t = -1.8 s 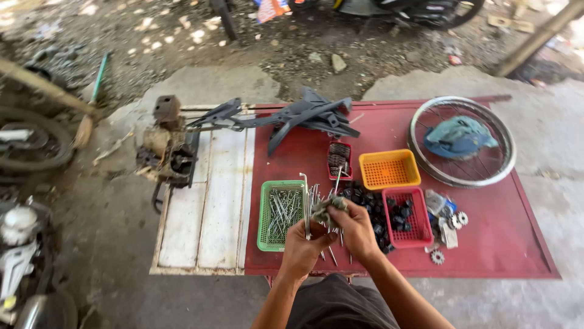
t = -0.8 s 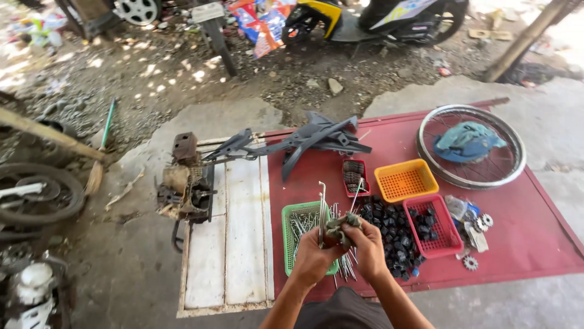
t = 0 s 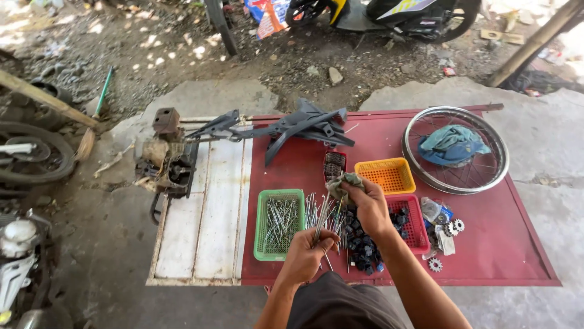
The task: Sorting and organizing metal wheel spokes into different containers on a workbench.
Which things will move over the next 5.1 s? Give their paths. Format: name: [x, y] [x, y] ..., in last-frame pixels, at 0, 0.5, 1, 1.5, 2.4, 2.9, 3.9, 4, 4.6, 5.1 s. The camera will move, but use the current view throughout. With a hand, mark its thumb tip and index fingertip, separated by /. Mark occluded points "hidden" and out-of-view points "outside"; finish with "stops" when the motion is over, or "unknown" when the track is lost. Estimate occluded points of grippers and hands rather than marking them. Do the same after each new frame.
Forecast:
grey-green rag: [344, 186] [296, 216] [311, 193] [315, 216] [317, 236] [287, 232] [324, 212] [332, 208] [312, 193] [308, 187]
metal wheel spoke: [339, 215] [304, 193] [301, 203] [325, 194] [310, 217] hidden hidden hidden hidden hidden
metal wheel spoke: hidden hidden hidden hidden hidden hidden hidden hidden [294, 194] [311, 180]
metal wheel spoke: [321, 219] [276, 205] [283, 208] [298, 200] [288, 230] [260, 215] [304, 208] [304, 211] [276, 199] [288, 182]
left hand: [331, 243]/[338, 242] [305, 233]/[300, 229] [286, 236]/[285, 237] [321, 234]/[319, 224] [307, 248]/[310, 250] [261, 229]/[272, 229] [314, 227]/[322, 231] [313, 232]/[325, 238] [289, 225]/[293, 224] [301, 210]/[303, 211]
right hand: [347, 184]/[336, 181] [301, 216]/[291, 216] [313, 195]/[304, 193] [316, 216]/[305, 216] [310, 238]/[305, 235] [282, 232]/[284, 235] [331, 206]/[321, 208] [340, 203]/[327, 207] [322, 198]/[311, 183] [319, 196]/[305, 182]

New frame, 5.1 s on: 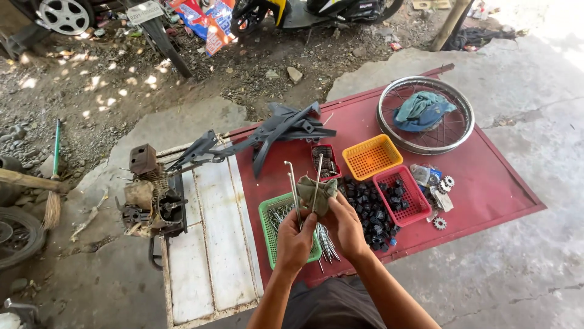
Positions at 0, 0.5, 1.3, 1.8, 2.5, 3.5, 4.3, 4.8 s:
grey-green rag: [317, 193] [347, 190] [315, 204] [341, 185] [342, 217] [344, 189] [308, 210] [341, 180]
metal wheel spoke: [317, 185] [351, 174] [317, 185] [327, 206] [340, 193] [337, 212] [313, 181] [335, 194]
metal wheel spoke: [294, 194] [333, 189] [300, 205] [318, 213] [323, 212] [323, 217] [289, 201] [320, 208]
left hand: [315, 217]/[317, 218] [353, 211]/[356, 206] [316, 231]/[321, 230] [331, 242]/[334, 238] [359, 235]/[353, 222] [336, 242]/[338, 243] [326, 223]/[319, 214] [338, 228]/[337, 231]
right hand: [330, 199]/[312, 189] [352, 193]/[341, 192] [316, 201]/[308, 206] [345, 176]/[336, 176] [346, 216]/[336, 218] [351, 179]/[343, 179] [312, 205]/[303, 212] [345, 173]/[338, 175]

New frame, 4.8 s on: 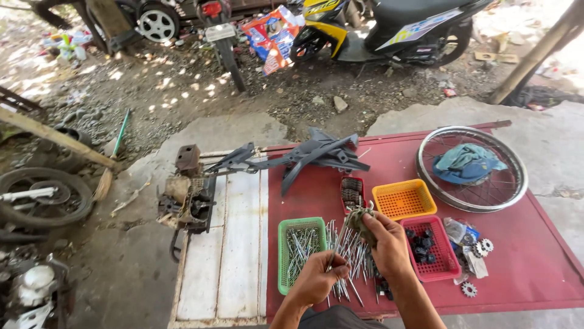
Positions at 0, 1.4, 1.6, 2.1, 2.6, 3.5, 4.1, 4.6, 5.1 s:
grey-green rag: [362, 224] [339, 223] [316, 250] [320, 254] [317, 259] [359, 225] [357, 245] [336, 220] [332, 242]
metal wheel spoke: [353, 236] hidden [324, 222] [322, 229] hidden hidden hidden hidden hidden
metal wheel spoke: hidden hidden hidden hidden hidden [361, 219] [358, 224] [331, 250] [344, 232]
metal wheel spoke: [336, 246] [316, 237] [303, 235] [292, 245] [272, 241] [343, 237] [344, 250] [311, 253] [315, 246]
left hand: [349, 271]/[348, 274] [339, 268]/[332, 270] [328, 265]/[327, 253] [301, 259]/[308, 263] [274, 263]/[288, 257] [350, 252]/[365, 248] [360, 266]/[365, 260] [313, 280]/[319, 285] [319, 270]/[326, 271]
right hand: [368, 217]/[360, 218] [346, 214]/[338, 213] [322, 247]/[312, 245] [312, 253]/[312, 260] [312, 253]/[314, 266] [365, 225]/[353, 221] [357, 250]/[348, 247] [343, 218]/[333, 212] [334, 243]/[325, 242]

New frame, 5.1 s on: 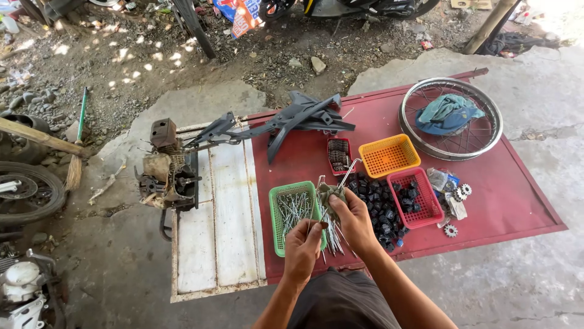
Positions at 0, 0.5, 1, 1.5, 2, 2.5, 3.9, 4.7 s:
grey-green rag: [330, 198] [400, 163] [391, 187] [337, 198] [361, 181] [387, 186] [371, 180] [349, 202]
metal wheel spoke: [340, 187] [386, 187] [394, 176] [341, 183] [342, 204] [379, 190] [351, 195] [354, 186]
metal wheel spoke: [313, 206] [358, 196] [360, 204] [318, 209] [307, 212] [330, 214] [305, 209] [324, 215]
left hand: [320, 227]/[327, 228] [363, 224]/[374, 227] [386, 224]/[381, 221] [329, 232]/[332, 228] [316, 235]/[326, 236] [353, 232]/[351, 226] [314, 229]/[318, 237] [340, 235]/[341, 240]
right hand: [332, 199]/[323, 200] [406, 158]/[392, 153] [391, 182]/[378, 185] [334, 194]/[325, 199] [370, 167]/[358, 166] [394, 171]/[379, 171] [380, 168]/[367, 164] [350, 196]/[336, 197]

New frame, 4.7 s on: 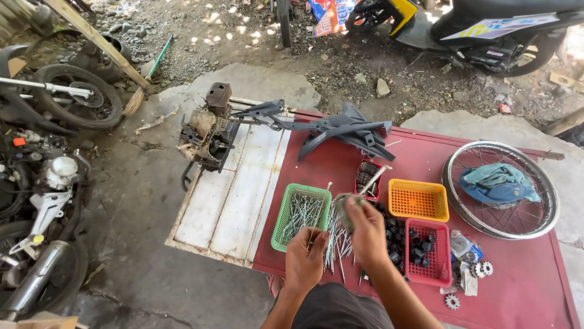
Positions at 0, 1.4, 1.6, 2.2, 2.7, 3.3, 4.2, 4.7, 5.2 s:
grey-green rag: [347, 209] [309, 210] [310, 205] [363, 219] [358, 184] [334, 193] [358, 191] [327, 204] [345, 210]
metal wheel spoke: [319, 212] [296, 198] [316, 200] [373, 200] [347, 207] [348, 177] [348, 215] [333, 195] [336, 224]
left hand: [327, 235]/[326, 241] [289, 214]/[299, 220] [307, 220]/[310, 227] [366, 234]/[362, 236] [337, 235]/[343, 238] [336, 210]/[328, 207] [345, 247]/[345, 245] [318, 235]/[308, 232] [329, 257]/[322, 258]
right hand: [350, 204]/[337, 199] [325, 197]/[307, 203] [310, 206]/[302, 203] [363, 221]/[357, 224] [361, 182]/[351, 182] [334, 194]/[324, 191] [362, 187]/[352, 185] [329, 203]/[319, 199] [348, 207]/[337, 201]

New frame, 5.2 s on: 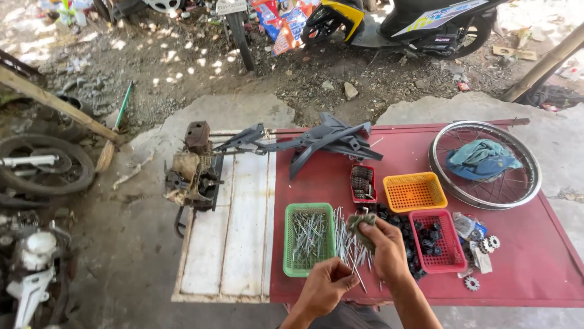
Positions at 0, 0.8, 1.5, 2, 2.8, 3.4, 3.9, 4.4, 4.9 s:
grey-green rag: [361, 228] [382, 241] [340, 256] [367, 238] [360, 222] [364, 220] [345, 212] [355, 189] [352, 220]
metal wheel spoke: [357, 244] [362, 223] [328, 224] hidden hidden hidden hidden hidden hidden
small bunch of metal spokes: hidden hidden hidden [351, 231] [344, 220] [340, 199] [335, 212] [347, 202] [338, 217]
left hand: [358, 280]/[352, 283] [375, 263]/[372, 267] [330, 242]/[327, 240] [359, 249]/[355, 249] [351, 220]/[346, 220] [338, 193]/[342, 193] [337, 211]/[340, 214] [349, 201]/[355, 202] [343, 216]/[342, 222]
right hand: [365, 224]/[352, 220] [384, 246]/[368, 236] [336, 258]/[338, 261] [363, 237]/[361, 237] [361, 225]/[360, 222] [362, 221]/[360, 222] [344, 215]/[346, 216] [350, 191]/[350, 191] [351, 224]/[358, 224]

